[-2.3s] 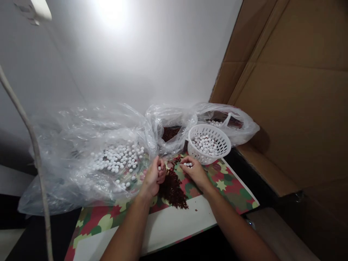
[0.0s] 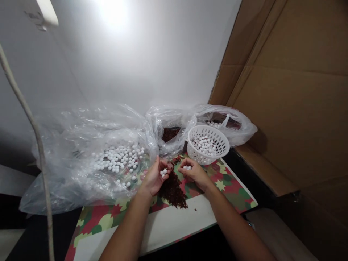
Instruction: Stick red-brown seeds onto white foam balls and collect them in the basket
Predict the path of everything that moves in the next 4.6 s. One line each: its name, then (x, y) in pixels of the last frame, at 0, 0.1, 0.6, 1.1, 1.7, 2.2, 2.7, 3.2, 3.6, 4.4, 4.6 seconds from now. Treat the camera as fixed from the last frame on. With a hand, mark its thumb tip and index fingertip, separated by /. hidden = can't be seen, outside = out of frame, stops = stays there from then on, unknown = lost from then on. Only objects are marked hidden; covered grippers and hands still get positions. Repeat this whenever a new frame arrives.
handful of white foam balls: (164, 172) (165, 171) (165, 164) (165, 167) (165, 167) (165, 168) (165, 168) (165, 169) (166, 174) (166, 167) (165, 167)
bunch of seeded white foam balls: (187, 167) (187, 168) (182, 175) (188, 167) (187, 168) (186, 168) (186, 169) (187, 167) (196, 152) hidden hidden
left hand: (162, 156)/(166, 165) (166, 161)/(167, 163) (170, 163)/(171, 160) (175, 166)/(174, 163) (175, 166)/(174, 166) (176, 167)/(174, 166) (176, 166)/(173, 167) (176, 167)/(172, 165) (171, 167)/(169, 162) (173, 165)/(173, 163) (172, 163)/(171, 166)
right hand: (179, 169)/(181, 168) (179, 170)/(180, 170) (178, 179)/(175, 178) (178, 167)/(179, 168) (178, 167)/(178, 170) (177, 167)/(178, 169) (177, 167)/(178, 169) (178, 166)/(177, 161) (187, 151)/(187, 147) (188, 164)/(188, 164) (184, 164)/(184, 165)

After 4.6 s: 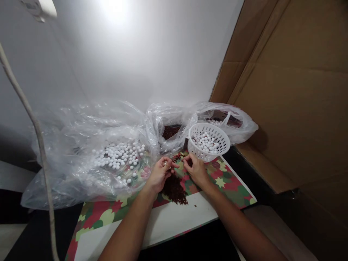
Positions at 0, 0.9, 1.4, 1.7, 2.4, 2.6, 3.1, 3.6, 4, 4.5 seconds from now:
handful of white foam balls: (166, 165) (170, 165) (170, 165) (169, 165) (169, 165) (173, 164) (175, 164) (176, 165) (177, 167) (174, 164)
few seeded white foam balls: hidden hidden hidden hidden hidden hidden hidden (190, 169) (191, 169) (208, 165)
left hand: (173, 160)/(172, 164) (177, 163)/(175, 163) (177, 165)/(176, 164) (179, 165)/(176, 164) (174, 163)/(173, 161) (177, 163)/(175, 163) (178, 164)/(177, 163) (179, 165)/(179, 164) (180, 166)/(180, 166) (179, 164)/(178, 163)
right hand: (184, 161)/(184, 163) (179, 166)/(180, 166) (179, 166)/(180, 167) (180, 166)/(178, 160) (205, 165)/(201, 167) (194, 164)/(193, 164) (183, 165)/(182, 164) (181, 166)/(181, 167) (180, 167)/(183, 166) (199, 162)/(198, 162)

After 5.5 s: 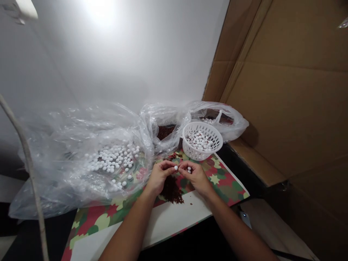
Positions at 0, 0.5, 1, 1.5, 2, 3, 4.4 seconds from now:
few seeded white foam balls: (189, 170) (186, 169) (202, 130) hidden hidden hidden hidden
handful of white foam balls: hidden hidden (103, 159) (101, 156) (159, 171) (167, 168) (157, 171)
left hand: (178, 169)/(177, 166) (178, 169)/(174, 168) (113, 156)/(109, 155) (109, 155)/(107, 156) (165, 159)/(171, 159) (172, 168)/(170, 174) (164, 161)/(167, 160)
right hand: (179, 170)/(180, 171) (177, 171)/(174, 166) (201, 131)/(197, 127) (194, 164)/(185, 160) (190, 166)/(189, 167) (173, 167)/(173, 168) (181, 158)/(181, 154)

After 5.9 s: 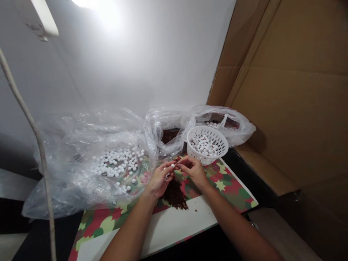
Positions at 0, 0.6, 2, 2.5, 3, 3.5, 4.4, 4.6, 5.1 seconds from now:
left hand: (174, 167)/(176, 163) (175, 166)/(176, 164) (176, 169)/(175, 169) (167, 161)/(172, 164) (172, 165)/(173, 165) (173, 165)/(174, 167) (174, 166)/(174, 167) stops
right hand: (178, 165)/(178, 164) (178, 166)/(178, 166) (177, 168)/(175, 162) (184, 164)/(182, 160) (186, 164)/(184, 162) (181, 167)/(180, 167) (178, 169)/(178, 169) stops

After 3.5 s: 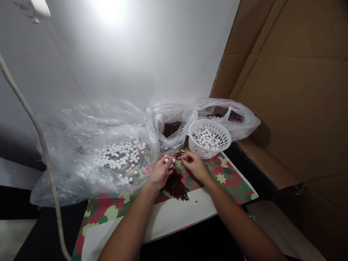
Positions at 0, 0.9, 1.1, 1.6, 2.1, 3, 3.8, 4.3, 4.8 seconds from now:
right hand: (182, 160)/(181, 160) (179, 162)/(179, 162) (179, 162)/(178, 162) (178, 162)/(180, 162) (181, 158)/(181, 156) (181, 160)/(180, 160) (178, 162)/(181, 162) (188, 153)/(187, 155) (185, 159)/(184, 160)

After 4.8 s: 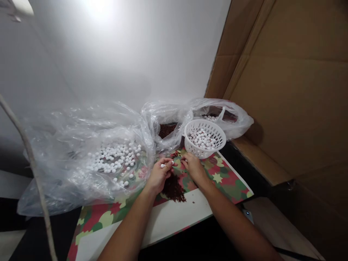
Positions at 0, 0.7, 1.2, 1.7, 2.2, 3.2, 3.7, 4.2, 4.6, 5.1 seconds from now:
bunch of seeded white foam balls: (185, 161) (183, 163) (183, 165) (182, 160) (199, 150) hidden hidden hidden hidden hidden
white foam ball: hidden hidden hidden hidden hidden (169, 160) (171, 161) (172, 163) (189, 158) (188, 160)
right hand: (182, 161)/(181, 161) (175, 164)/(176, 165) (175, 166)/(178, 167) (176, 160)/(177, 160) (192, 146)/(188, 142) (174, 159)/(174, 158) (174, 163)/(173, 162) (174, 163)/(174, 159) (182, 160)/(181, 157) (183, 162)/(182, 163)

